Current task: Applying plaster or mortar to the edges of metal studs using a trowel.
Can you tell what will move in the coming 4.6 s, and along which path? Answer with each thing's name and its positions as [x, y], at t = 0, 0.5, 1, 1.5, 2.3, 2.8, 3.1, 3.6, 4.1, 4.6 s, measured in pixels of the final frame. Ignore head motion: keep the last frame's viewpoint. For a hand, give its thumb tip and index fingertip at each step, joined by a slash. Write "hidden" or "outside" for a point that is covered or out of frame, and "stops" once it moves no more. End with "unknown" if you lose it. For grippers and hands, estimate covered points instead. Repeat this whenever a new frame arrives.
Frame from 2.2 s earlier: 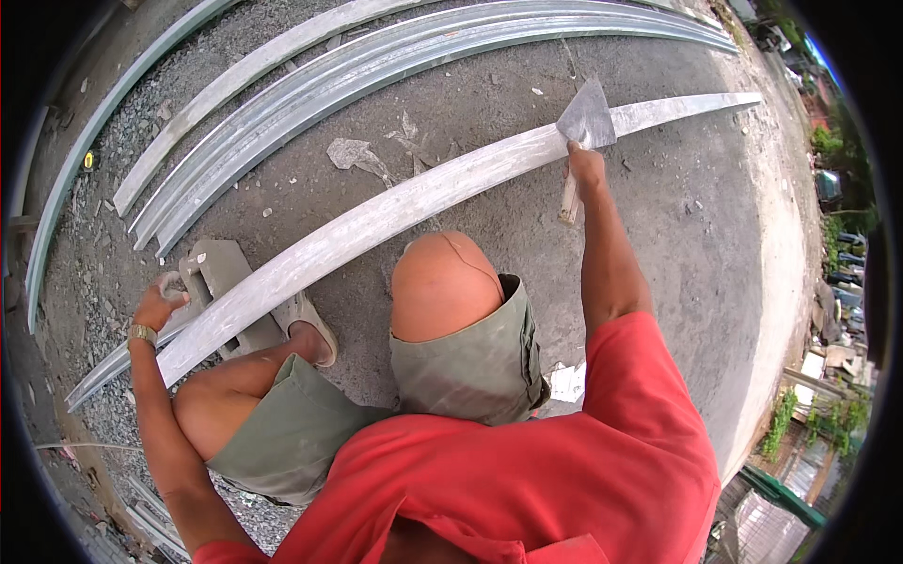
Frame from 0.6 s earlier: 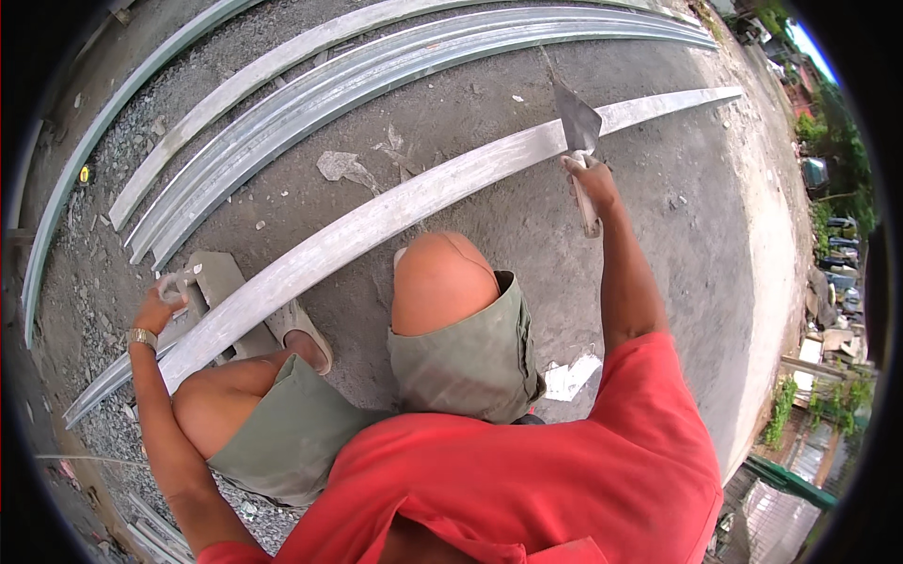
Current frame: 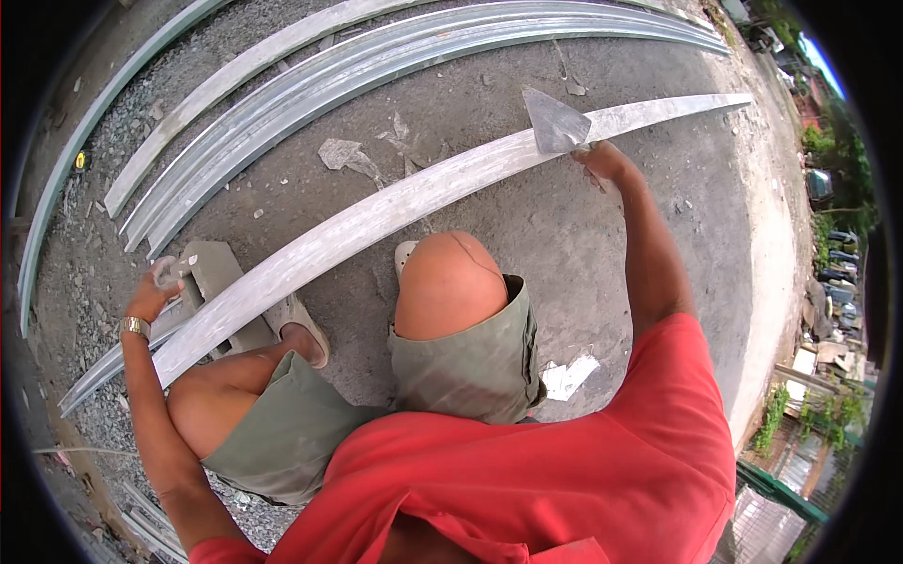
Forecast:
pointed metal trowel: [560, 128] [593, 132] [560, 123] [557, 124] [501, 141] [601, 132] [523, 130] [470, 140] [529, 150] [542, 141]
left hand: [177, 288]/[170, 263] [188, 283]/[181, 254] [179, 285]/[172, 259] [180, 281]/[174, 255] [194, 258]/[187, 226] [184, 283]/[178, 255] [177, 277]/[171, 247] [185, 270]/[178, 239] [178, 277]/[171, 250] [170, 289]/[162, 264]
right hand: [574, 157]/[583, 168] [588, 151]/[596, 168] [571, 153]/[579, 169] [560, 156]/[570, 166] [516, 179]/[531, 184] [584, 154]/[584, 168] [521, 183]/[536, 187] [475, 196]/[492, 194] [510, 198]/[521, 205] [520, 186]/[531, 191]

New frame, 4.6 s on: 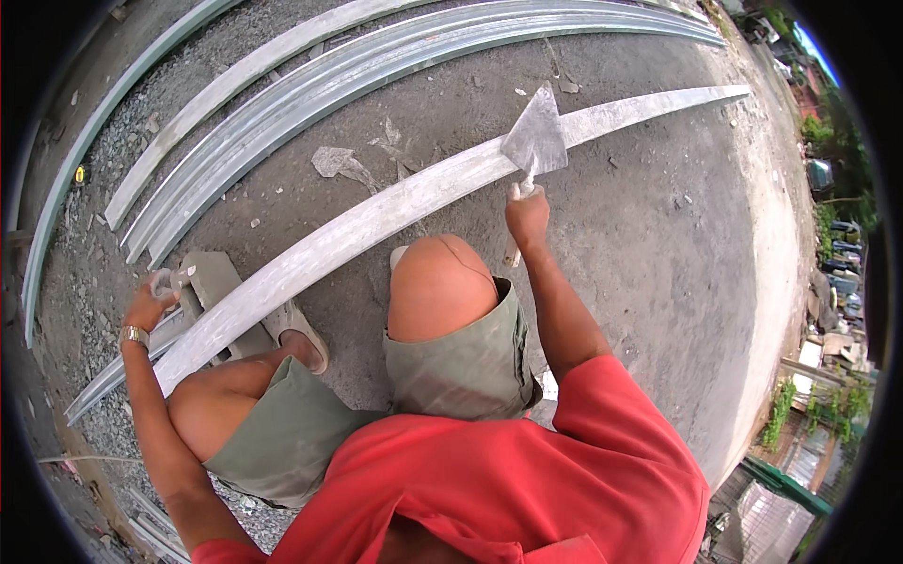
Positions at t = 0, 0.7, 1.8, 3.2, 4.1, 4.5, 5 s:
pointed metal trowel: [536, 141] [501, 138] [545, 140] [586, 161] [578, 148] [494, 166] [532, 239]
left hand: [172, 298]/[165, 273] [189, 279]/[182, 249] [182, 291]/[175, 266] [180, 292]/[172, 267] [181, 283]/[173, 254] stops
right hand: [515, 187]/[527, 192] [493, 194]/[509, 197] [517, 181]/[532, 186] [559, 195]/[570, 202] [547, 185]/[558, 191] [493, 225]/[505, 225] [513, 287]/[529, 286]

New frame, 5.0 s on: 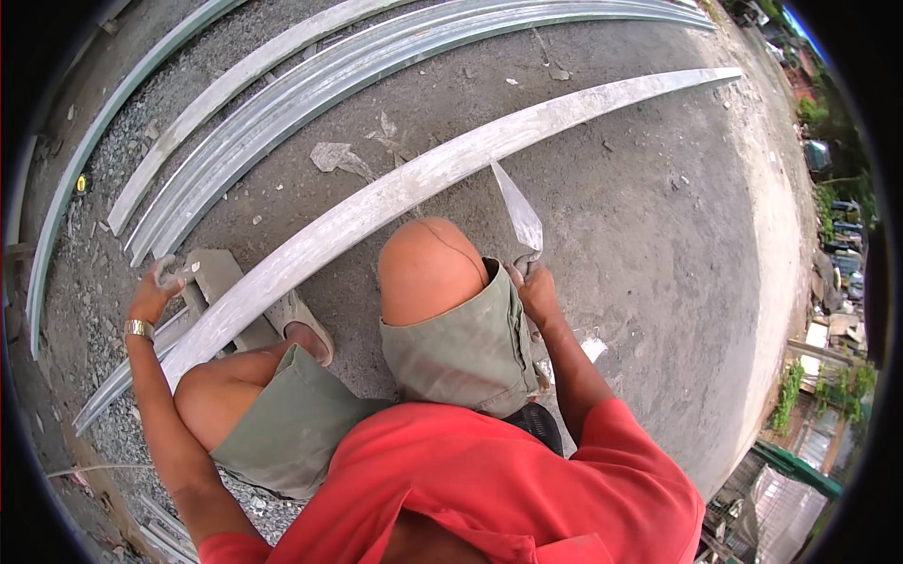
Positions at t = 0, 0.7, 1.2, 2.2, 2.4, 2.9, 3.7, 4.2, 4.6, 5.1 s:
pointed metal trowel: [523, 220] [562, 185] [566, 169] [516, 197] [511, 202] [522, 209] [544, 182] [564, 172] [570, 171] [502, 197]
right hand: [508, 269]/[524, 267] [552, 225]/[563, 239] [558, 204]/[568, 220] [528, 239]/[543, 251] [526, 245]/[543, 254] [530, 256]/[547, 265] [549, 231]/[562, 244] [562, 211]/[572, 231] [563, 212]/[572, 233] [516, 240]/[531, 249]

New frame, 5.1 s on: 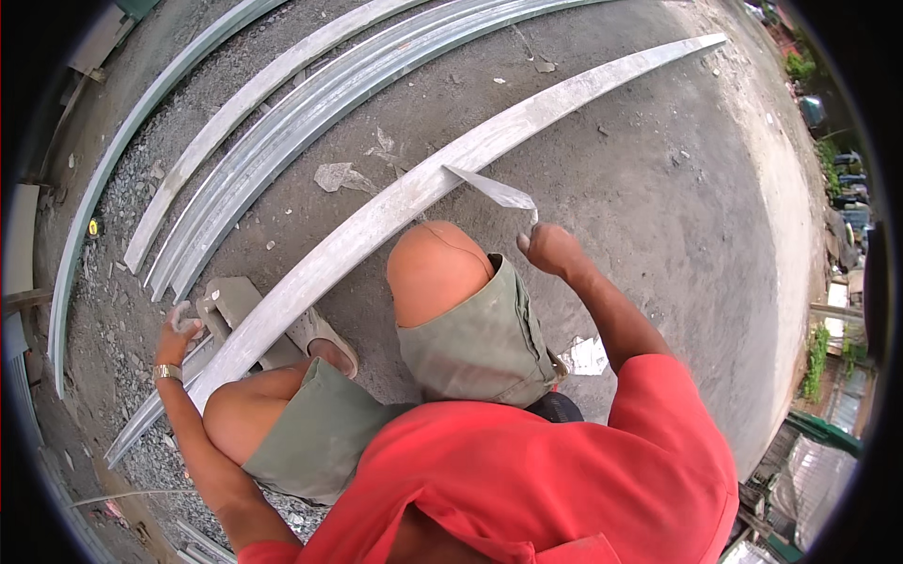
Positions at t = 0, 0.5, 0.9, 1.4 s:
pointed metal trowel: [505, 195] [518, 181] [520, 180] [544, 178]
right hand: [523, 236]/[540, 243] [537, 219]/[554, 229] [537, 221]/[555, 230] [549, 225]/[563, 233]

